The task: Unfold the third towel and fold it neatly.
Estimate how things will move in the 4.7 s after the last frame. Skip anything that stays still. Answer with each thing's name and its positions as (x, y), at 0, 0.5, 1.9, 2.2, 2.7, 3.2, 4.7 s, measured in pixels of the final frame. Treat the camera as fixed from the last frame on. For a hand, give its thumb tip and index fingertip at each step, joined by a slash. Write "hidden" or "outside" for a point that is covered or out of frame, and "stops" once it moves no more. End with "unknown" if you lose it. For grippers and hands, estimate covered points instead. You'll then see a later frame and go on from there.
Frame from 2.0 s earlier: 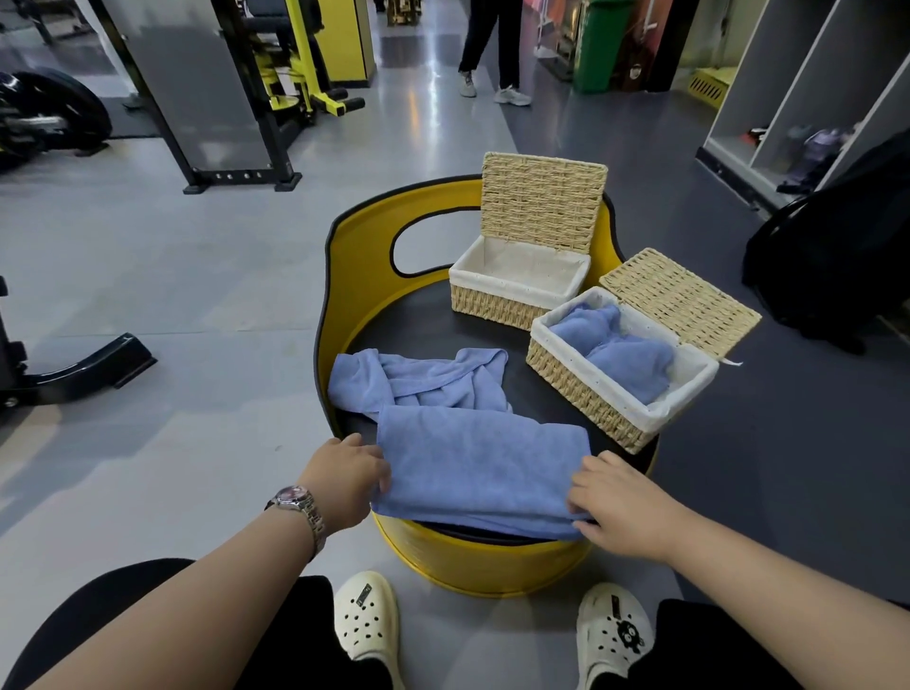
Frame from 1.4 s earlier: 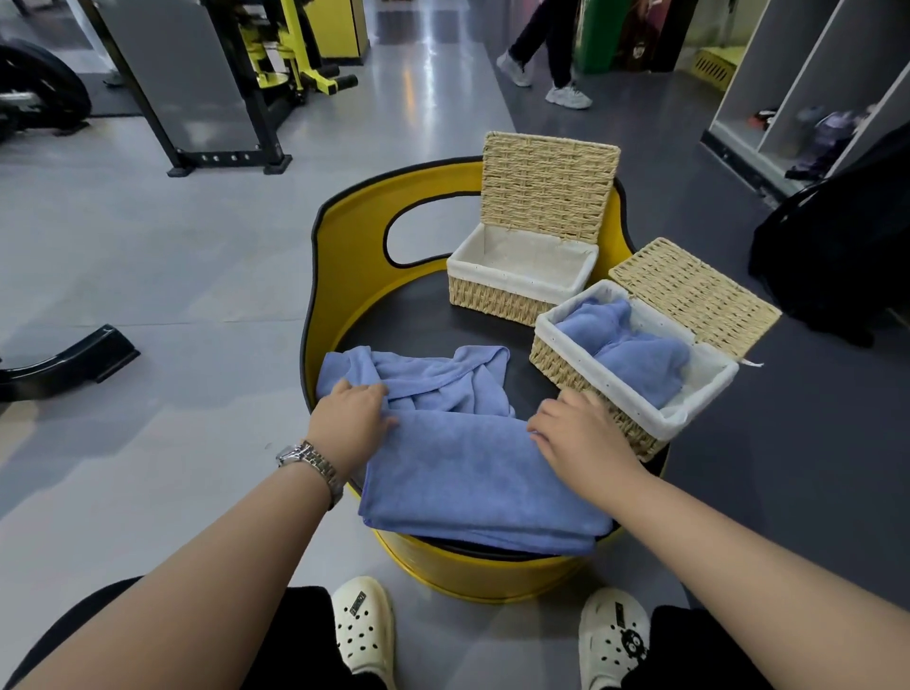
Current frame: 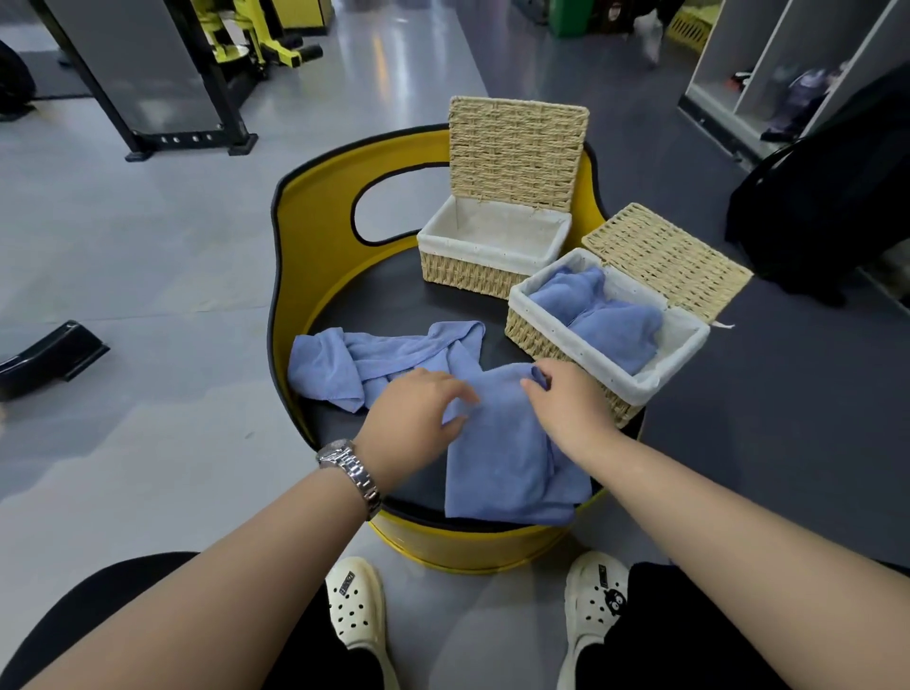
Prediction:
blue towel: (509, 448) (528, 454) (503, 457) (500, 455) (496, 441) (496, 456) (490, 460)
left hand: (464, 411)/(476, 396) (492, 450)/(504, 410) (465, 437)/(458, 413) (465, 445)/(453, 403) (444, 432)/(451, 422) (444, 425)/(444, 441) (474, 474)/(462, 434)
right hand: (526, 378)/(548, 393) (562, 403)/(577, 411) (536, 459)/(530, 428) (525, 449)/(529, 409) (535, 433)/(526, 417) (549, 440)/(524, 446) (498, 484)/(504, 438)

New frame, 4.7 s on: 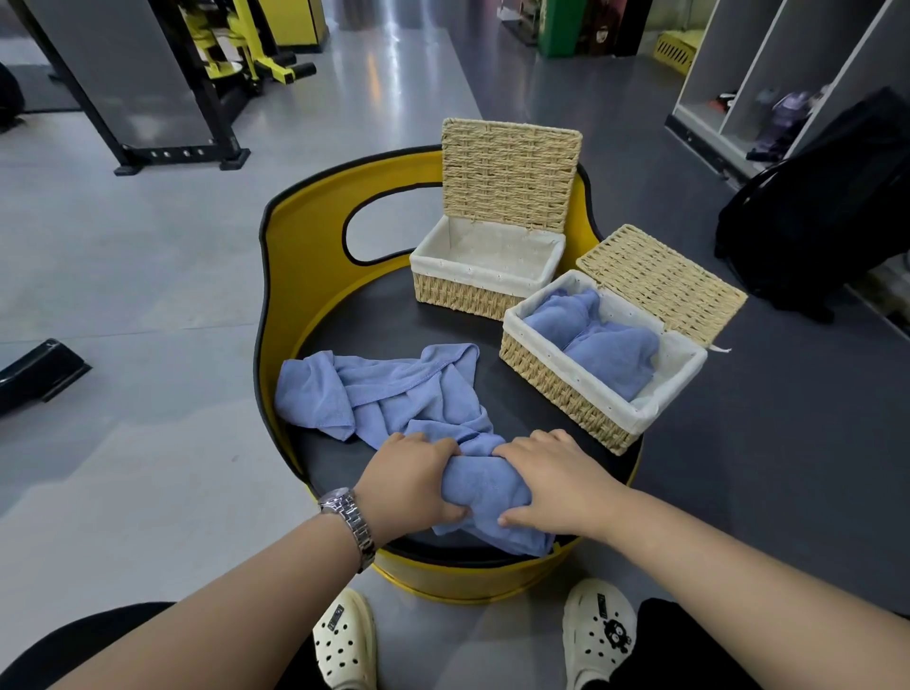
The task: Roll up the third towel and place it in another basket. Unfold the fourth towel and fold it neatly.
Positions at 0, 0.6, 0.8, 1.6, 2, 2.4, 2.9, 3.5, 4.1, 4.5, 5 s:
blue towel: (486, 495) (497, 439) (493, 406) (465, 204) (450, 240) (458, 252) stops
blue towel: (387, 393) (387, 393) (387, 393) (387, 393) (387, 393) (387, 393) (387, 393) (387, 393) (410, 406) (454, 431) (456, 419)
left hand: (470, 508)/(457, 464) (479, 459)/(473, 418) (471, 423)/(471, 388) (469, 220)/(449, 195) (459, 249)/(438, 233) (452, 246)/(444, 244) (446, 248)/(444, 239) (357, 374)/(365, 369) (373, 390)/(376, 392) (419, 391)/(422, 377) (381, 378)/(378, 370)
right hand: (495, 519)/(500, 469) (527, 452)/(515, 426) (525, 422)/(513, 400) (483, 205)/(469, 191) (466, 238)/(451, 236) (458, 257)/(445, 254) (477, 249)/(454, 237) (485, 369)/(479, 375) (443, 396)/(444, 393) (448, 370)/(454, 379) (479, 344)/(481, 351)

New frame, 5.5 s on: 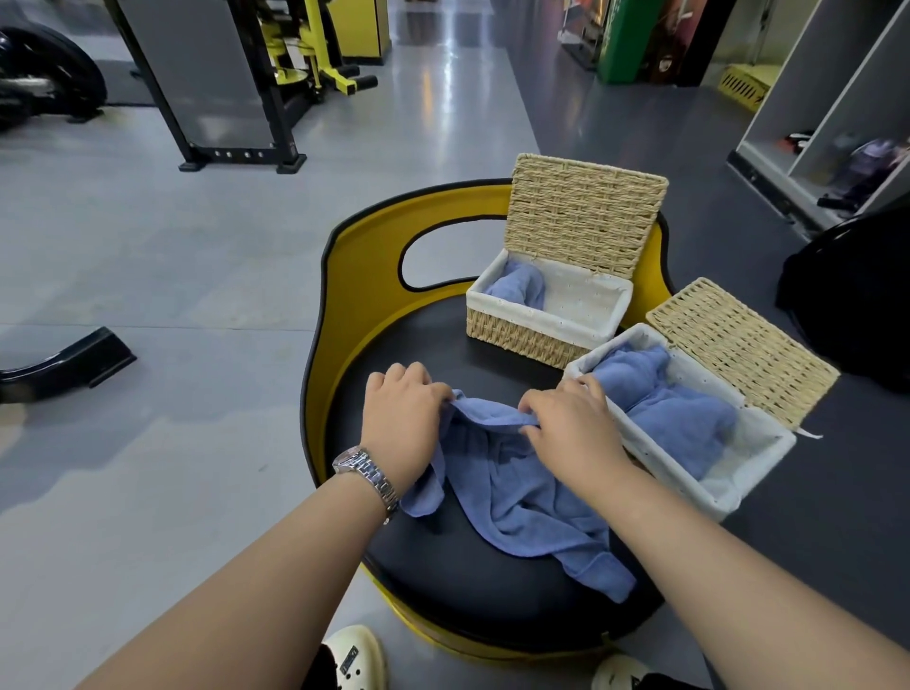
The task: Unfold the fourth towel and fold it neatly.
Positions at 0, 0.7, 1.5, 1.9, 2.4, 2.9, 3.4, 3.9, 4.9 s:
blue towel: (500, 477) (511, 470) (491, 464) (490, 466) (489, 466) (481, 451) (470, 427) (479, 397) (543, 414)
left hand: (441, 393)/(453, 387) (469, 461)/(453, 484) (445, 435)/(443, 437) (429, 441)/(458, 425) (428, 428)/(451, 407) (407, 384)/(413, 368) (365, 356)/(377, 347) (360, 331)/(369, 318) (257, 344)/(242, 368)
right hand: (519, 416)/(522, 413) (529, 393)/(537, 399) (573, 387)/(552, 376) (581, 398)/(558, 400) (587, 381)/(566, 381) (601, 373)/(590, 348) (636, 348)/(631, 326) (680, 325)/(664, 311) outside

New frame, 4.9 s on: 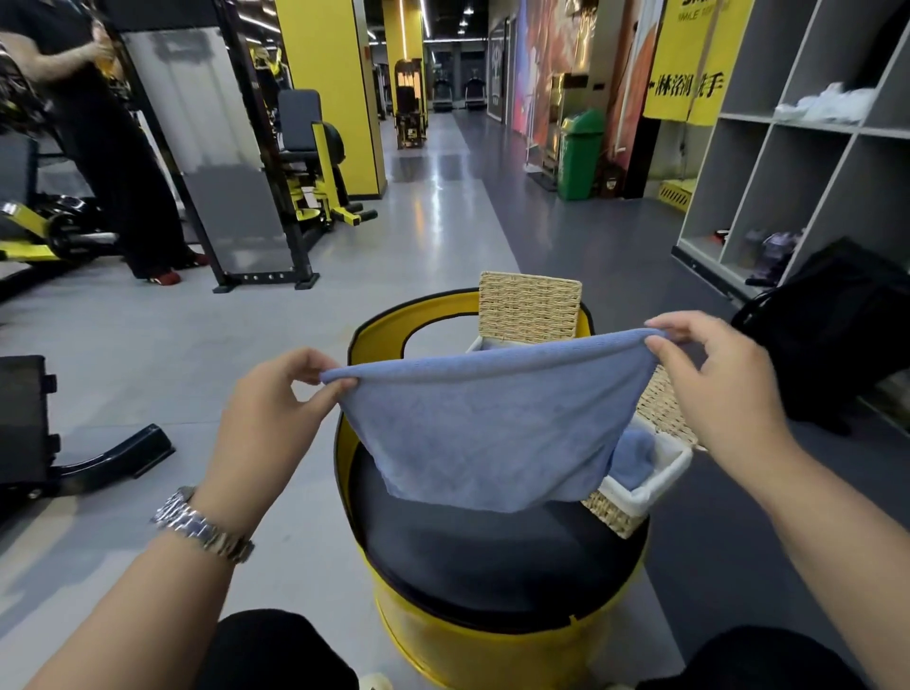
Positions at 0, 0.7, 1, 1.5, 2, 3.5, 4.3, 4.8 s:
blue towel: (491, 424) (469, 491) (468, 479) (469, 506) (473, 519) (459, 526) (452, 529) (449, 531)
left hand: (346, 376)/(342, 384) (372, 414)/(367, 413) (385, 398)/(381, 399) (367, 506)/(368, 505) (355, 581)/(367, 562) (529, 589)/(535, 586) (377, 530)/(373, 526) (403, 557)/(381, 571)
right hand: (651, 340)/(643, 328) (574, 398)/(573, 396) (556, 397)/(556, 397) (570, 497)/(569, 496) (578, 563)/(576, 562) (560, 495)/(550, 491) (467, 519)/(460, 520) (491, 585)/(478, 561)

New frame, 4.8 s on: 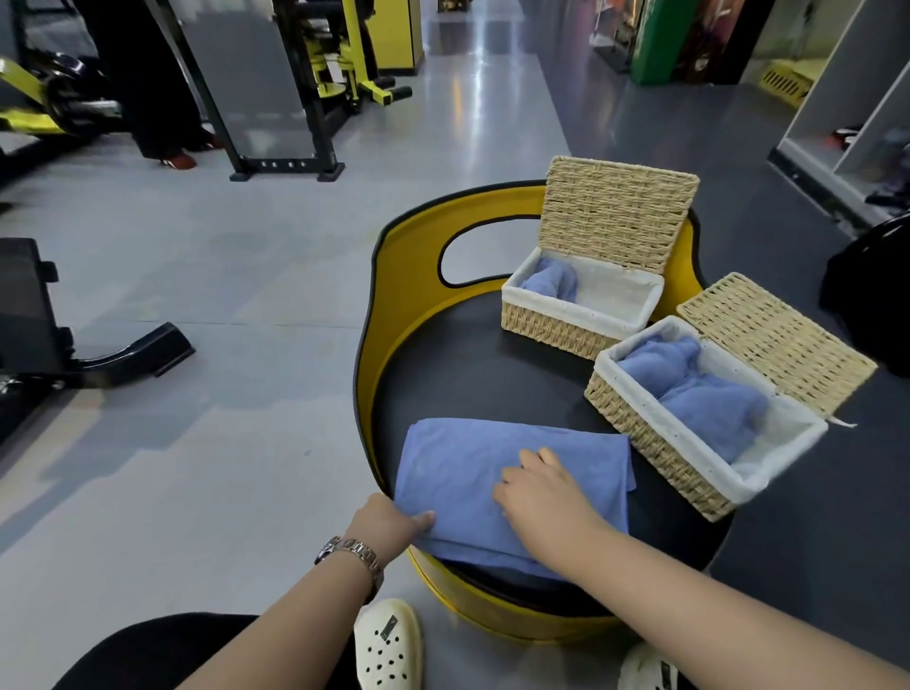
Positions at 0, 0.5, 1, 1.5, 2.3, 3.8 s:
blue towel: (491, 491) (517, 509) (554, 503) (608, 501) (590, 501) (556, 494)
left hand: (433, 513)/(406, 524) (481, 497)/(472, 489) (496, 484)/(475, 422) (585, 510)/(596, 499) (545, 449)/(528, 428) (485, 473)/(513, 485)
right hand: (541, 563)/(529, 538) (465, 430)/(486, 433) (559, 406)/(537, 404) (621, 430)/(612, 428) (627, 459)/(611, 433) (628, 488)/(600, 497)

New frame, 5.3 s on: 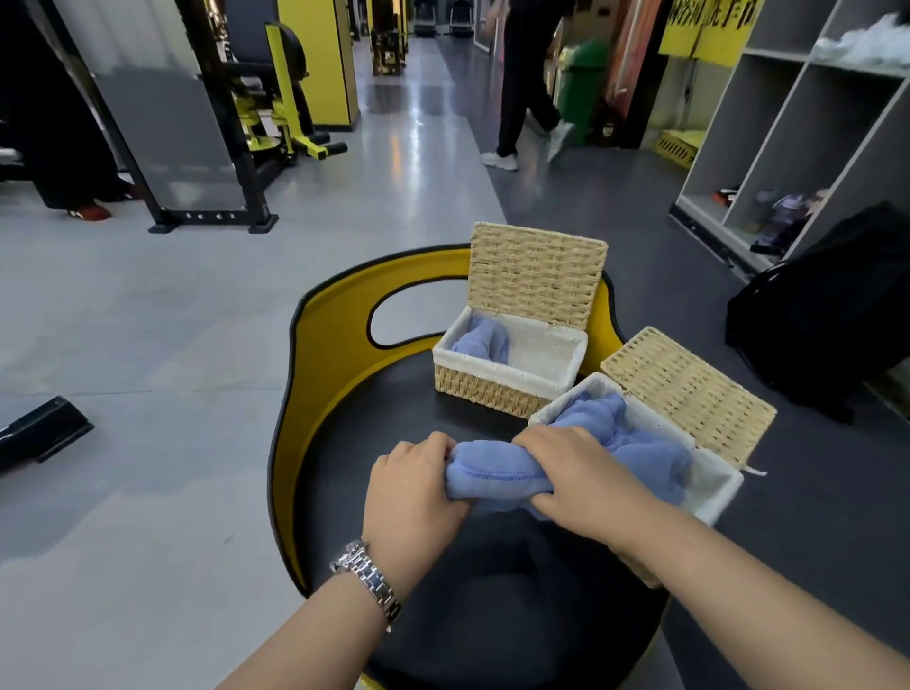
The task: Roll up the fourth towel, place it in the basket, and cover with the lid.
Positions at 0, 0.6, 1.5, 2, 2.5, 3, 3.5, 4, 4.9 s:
blue towel: (496, 472) (529, 308) (519, 346) (536, 335) (536, 335) (536, 335) hidden hidden hidden
wicker basket lid: (535, 275) (535, 275) (535, 275) (535, 275) (533, 274) (528, 285) (513, 341) stops
wicker basket lid: (688, 394) (688, 394) (688, 394) (688, 394) (688, 394) (688, 394) (688, 394) (685, 392) (716, 368)
left hand: (473, 486)/(457, 460) (532, 338)/(508, 317) (525, 358)/(513, 366) (518, 376)/(527, 373) (520, 393)/(525, 395) (505, 402)/(514, 401) (517, 448)/(531, 431) (553, 558)/(594, 492) (547, 544)/(588, 485)
right hand: (528, 490)/(517, 462) (551, 305)/(530, 297) (526, 351)/(523, 357) (561, 295)/(552, 293) (591, 252)/(591, 230) (603, 277)/(591, 273) (574, 379)/(567, 381) (765, 426)/(759, 443) (804, 398)/(801, 389)

